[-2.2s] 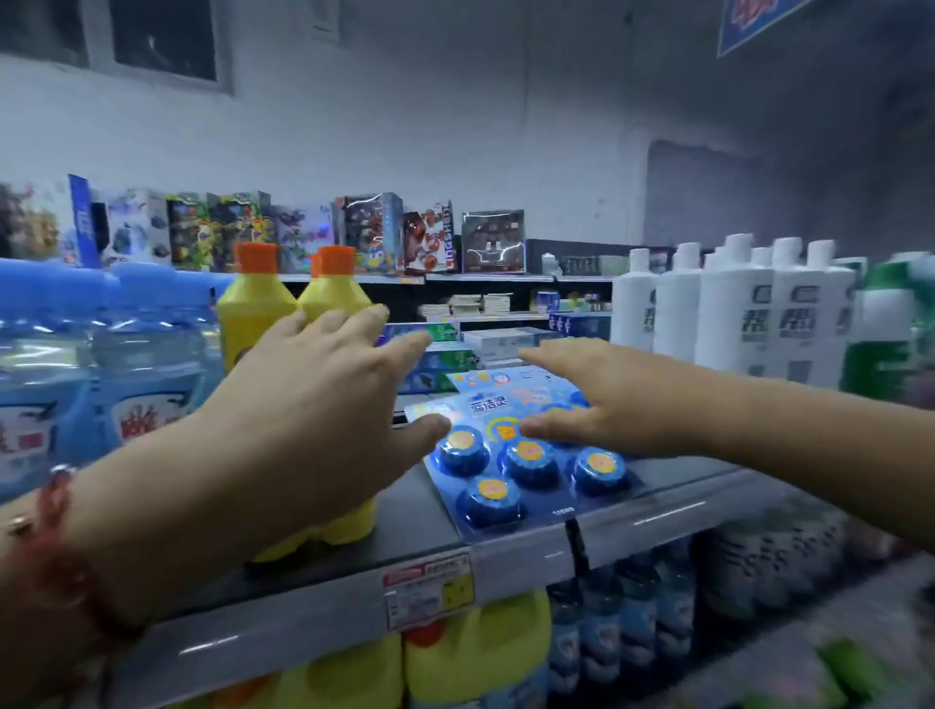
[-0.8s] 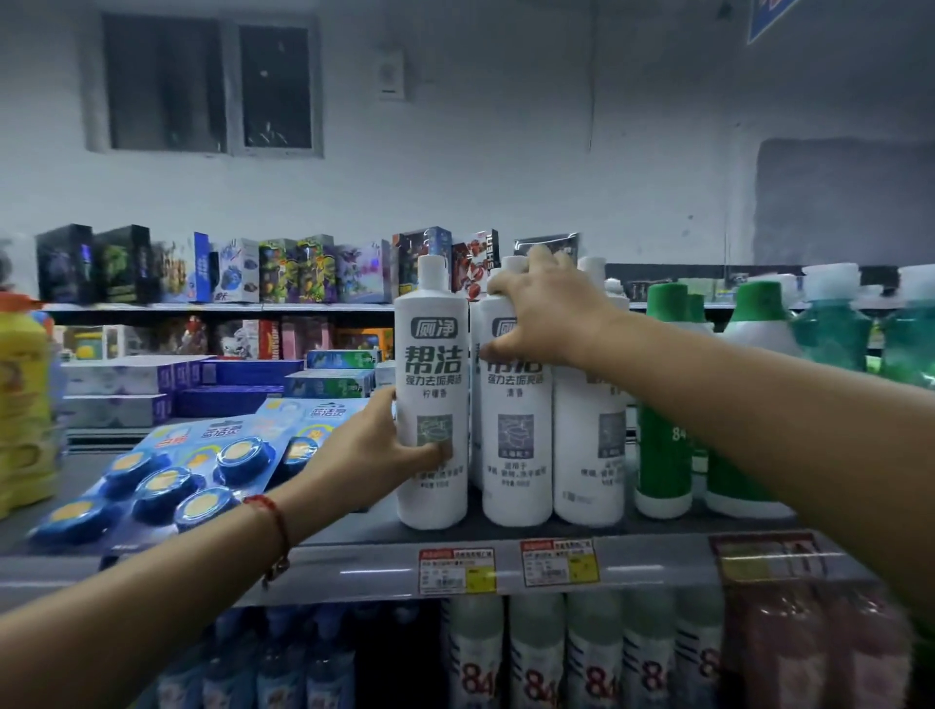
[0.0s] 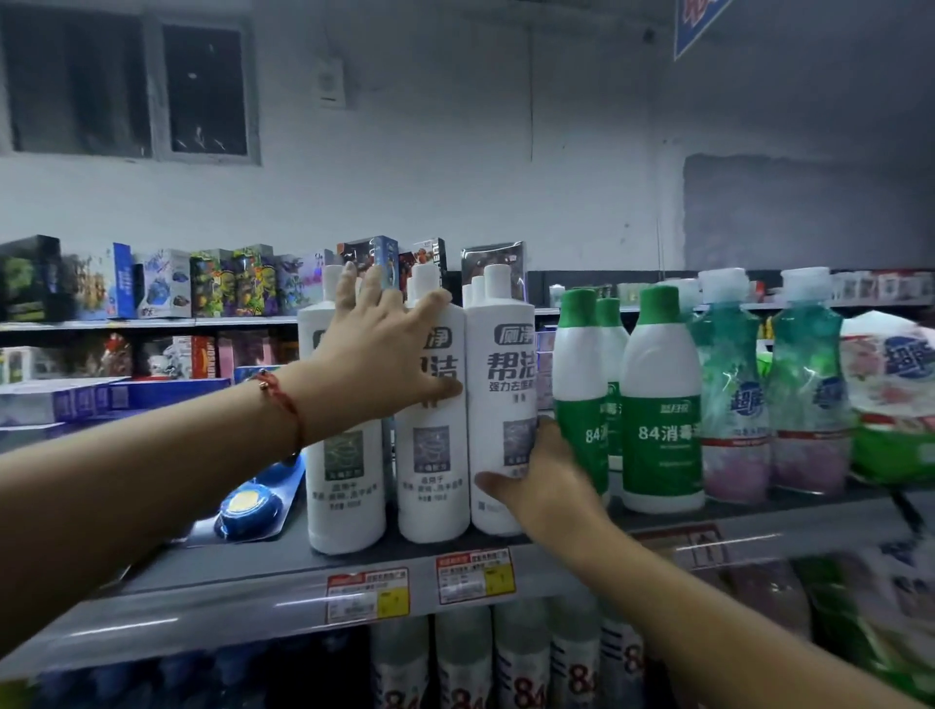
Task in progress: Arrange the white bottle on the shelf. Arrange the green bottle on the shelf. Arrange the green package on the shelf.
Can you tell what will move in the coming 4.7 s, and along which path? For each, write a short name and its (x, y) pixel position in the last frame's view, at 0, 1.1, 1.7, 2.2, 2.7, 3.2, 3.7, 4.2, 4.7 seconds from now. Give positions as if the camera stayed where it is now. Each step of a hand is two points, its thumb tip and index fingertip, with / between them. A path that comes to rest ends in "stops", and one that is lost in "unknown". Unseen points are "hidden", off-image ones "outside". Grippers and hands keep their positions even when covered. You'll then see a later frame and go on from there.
green and white 84 disinfectant bottle: (580, 398) (579, 413) (575, 414) (576, 417) (578, 411) (584, 444) stops
green and white 84 disinfectant bottle: (660, 405) (664, 405) (664, 407) (650, 408) (648, 407) (641, 418) stops
left hand: (468, 381)/(444, 287) (609, 347)/(583, 303) (601, 349)/(592, 298) (607, 372)/(594, 313) (618, 382)/(601, 325) (748, 402)/(727, 312) (803, 402)/(774, 316) (891, 460)/(829, 394) outside/(903, 348)
right hand: (477, 475)/(509, 435) (638, 342)/(636, 293) (646, 335)/(636, 288) (639, 354)/(629, 293) (637, 348)/(638, 289) (850, 332)/(854, 272) (799, 426)/(796, 366) outside outside

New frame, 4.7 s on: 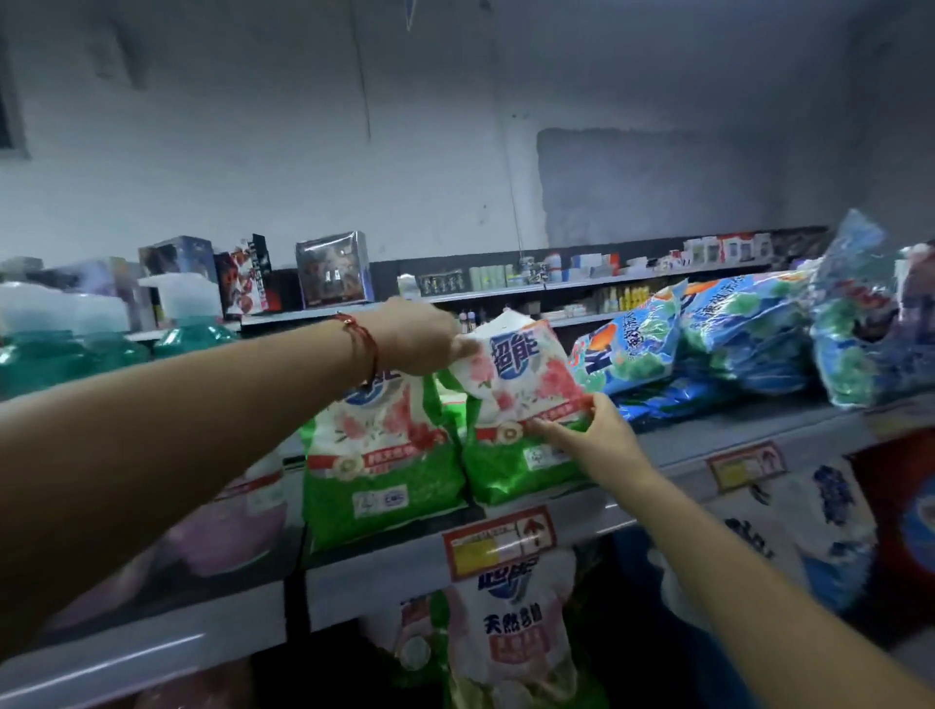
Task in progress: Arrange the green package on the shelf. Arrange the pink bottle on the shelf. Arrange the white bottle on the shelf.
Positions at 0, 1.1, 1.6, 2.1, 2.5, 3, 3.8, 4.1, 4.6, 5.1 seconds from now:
green and white floral detergent bag: (522, 409) (502, 419) (444, 438) hidden hidden hidden hidden hidden hidden hidden
left hand: (478, 339)/(437, 354) (379, 545)/(370, 467) outside outside outside outside outside outside outside outside
right hand: (521, 427)/(565, 414) (496, 522)/(511, 439) outside outside outside outside outside outside outside outside

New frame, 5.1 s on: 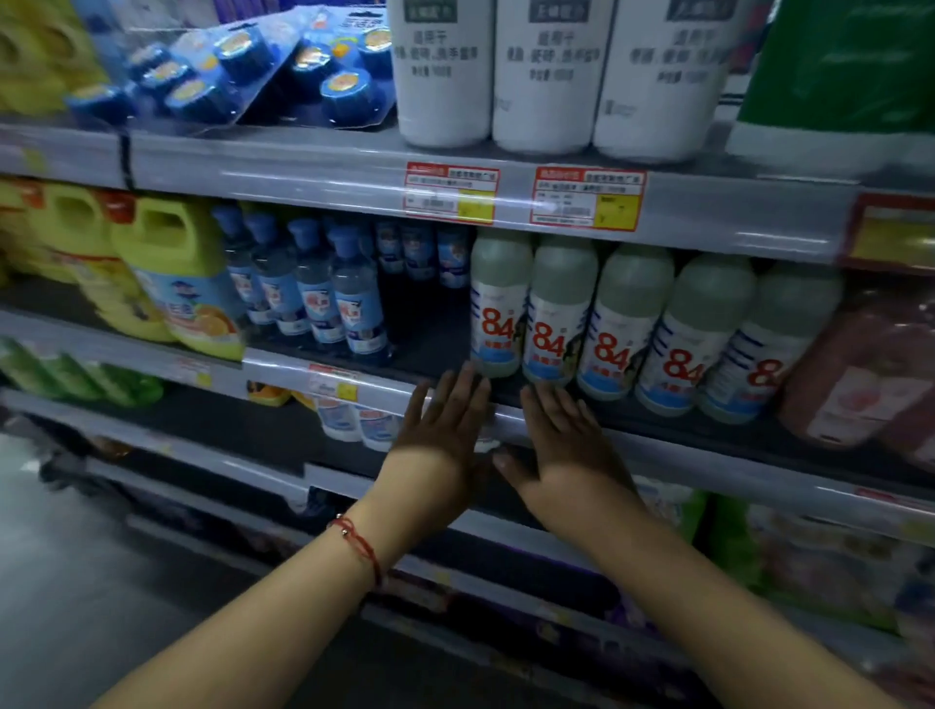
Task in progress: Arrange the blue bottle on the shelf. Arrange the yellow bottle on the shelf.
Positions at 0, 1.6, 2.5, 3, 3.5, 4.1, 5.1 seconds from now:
left hand: (494, 451)/(477, 387) (260, 416)/(279, 363) unknown
right hand: (494, 441)/(525, 374) (271, 413)/(317, 350) (145, 373)/(192, 361) (176, 365)/(226, 311) (173, 362)/(243, 314) (23, 393)/(88, 334) outside

